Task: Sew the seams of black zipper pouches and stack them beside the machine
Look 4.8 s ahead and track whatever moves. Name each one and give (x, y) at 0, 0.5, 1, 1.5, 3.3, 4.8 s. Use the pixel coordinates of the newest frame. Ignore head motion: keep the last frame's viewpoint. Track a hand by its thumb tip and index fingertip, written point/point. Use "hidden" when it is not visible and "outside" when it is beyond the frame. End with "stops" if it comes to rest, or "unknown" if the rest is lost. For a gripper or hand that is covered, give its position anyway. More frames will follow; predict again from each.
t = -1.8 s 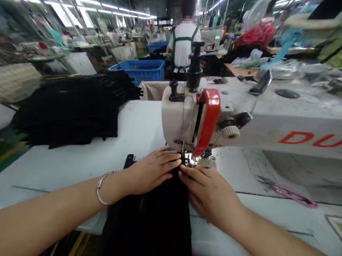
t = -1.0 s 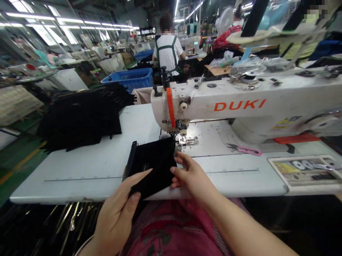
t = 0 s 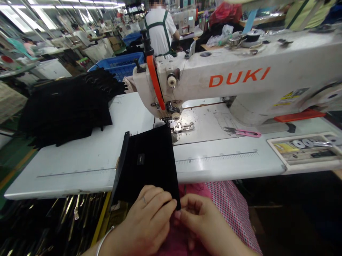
black zipper pouch: (147, 169) (146, 166) (146, 154) (147, 139) (143, 113) (144, 159)
left hand: (167, 211)/(177, 205) (165, 201)/(177, 196) (167, 182)/(175, 170) (165, 167)/(172, 166) (165, 129)/(170, 128) (161, 139)/(169, 134)
right hand: (172, 211)/(178, 217) (183, 206)/(176, 204) unknown

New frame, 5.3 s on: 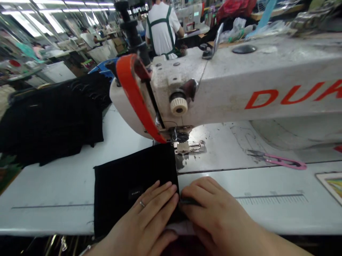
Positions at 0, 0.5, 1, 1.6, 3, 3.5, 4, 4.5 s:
black zipper pouch: (136, 185) (137, 187) (134, 175) (134, 148) (133, 140) (133, 139) (132, 137) (129, 140)
left hand: (172, 230)/(182, 201) (173, 227)/(180, 205) (175, 208)/(180, 193) (172, 171)/(175, 161) (170, 154)/(174, 155) (170, 150)/(174, 151) (170, 150)/(173, 151) (166, 152)/(171, 152)
right hand: (190, 218)/(180, 216) (197, 209)/(187, 214) (188, 197)/(172, 192) (190, 169)/(174, 161) (185, 159)/(178, 158) (184, 153)/(179, 155) (184, 152)/(178, 155) (181, 154)/(178, 158)

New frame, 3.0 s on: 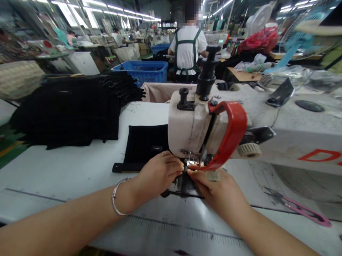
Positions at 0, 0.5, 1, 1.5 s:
right hand: (197, 178)/(189, 176) (196, 172)/(190, 172) (196, 171)/(190, 172) (193, 172)/(189, 176)

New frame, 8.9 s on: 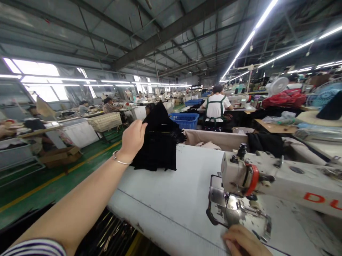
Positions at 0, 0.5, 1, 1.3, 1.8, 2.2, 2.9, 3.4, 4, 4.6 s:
black zipper pouch: (158, 121) (172, 213) outside outside outside outside outside outside (200, 216) (204, 218)
left hand: (146, 126)/(145, 131) (160, 165)/(161, 160) unknown

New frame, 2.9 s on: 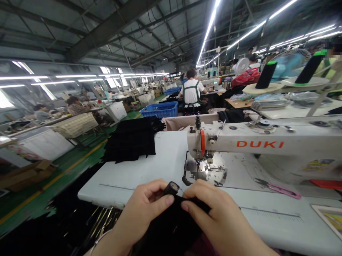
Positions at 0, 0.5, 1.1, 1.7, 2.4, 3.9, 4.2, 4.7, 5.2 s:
black zipper pouch: (174, 224) (152, 217) (177, 183) (179, 183) (177, 180) (178, 177) stops
left hand: (176, 198)/(177, 199) (175, 185)/(174, 189) (195, 163)/(198, 161) (194, 173)/(201, 171) (197, 181)/(200, 170) (185, 184)/(191, 179) (181, 185)/(191, 173) (182, 188)/(193, 181) (185, 190)/(195, 182)
right hand: (188, 202)/(186, 207) (186, 226)/(170, 216) (202, 184)/(197, 184) (203, 185)/(195, 184) (209, 188)/(198, 182) (210, 205)/(208, 204) (206, 204)/(199, 196) (205, 208)/(203, 209) (205, 208)/(201, 208)

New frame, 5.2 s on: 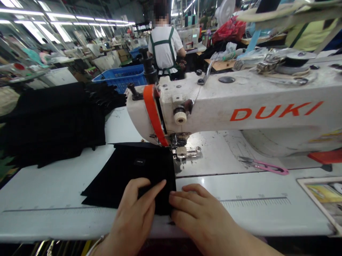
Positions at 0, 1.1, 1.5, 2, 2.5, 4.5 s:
black zipper pouch: (136, 176) (137, 176) (137, 176) (137, 177) (135, 173) (124, 170)
left hand: (149, 195)/(163, 181) (162, 221)/(175, 208) (161, 220)/(175, 213) (162, 219)/(173, 216) (160, 215)/(174, 214) unknown
right hand: (176, 220)/(170, 219) (178, 228)/(174, 223) (180, 230)/(177, 228) (186, 225)/(180, 226) (181, 220)/(172, 214) (179, 173)/(169, 167)

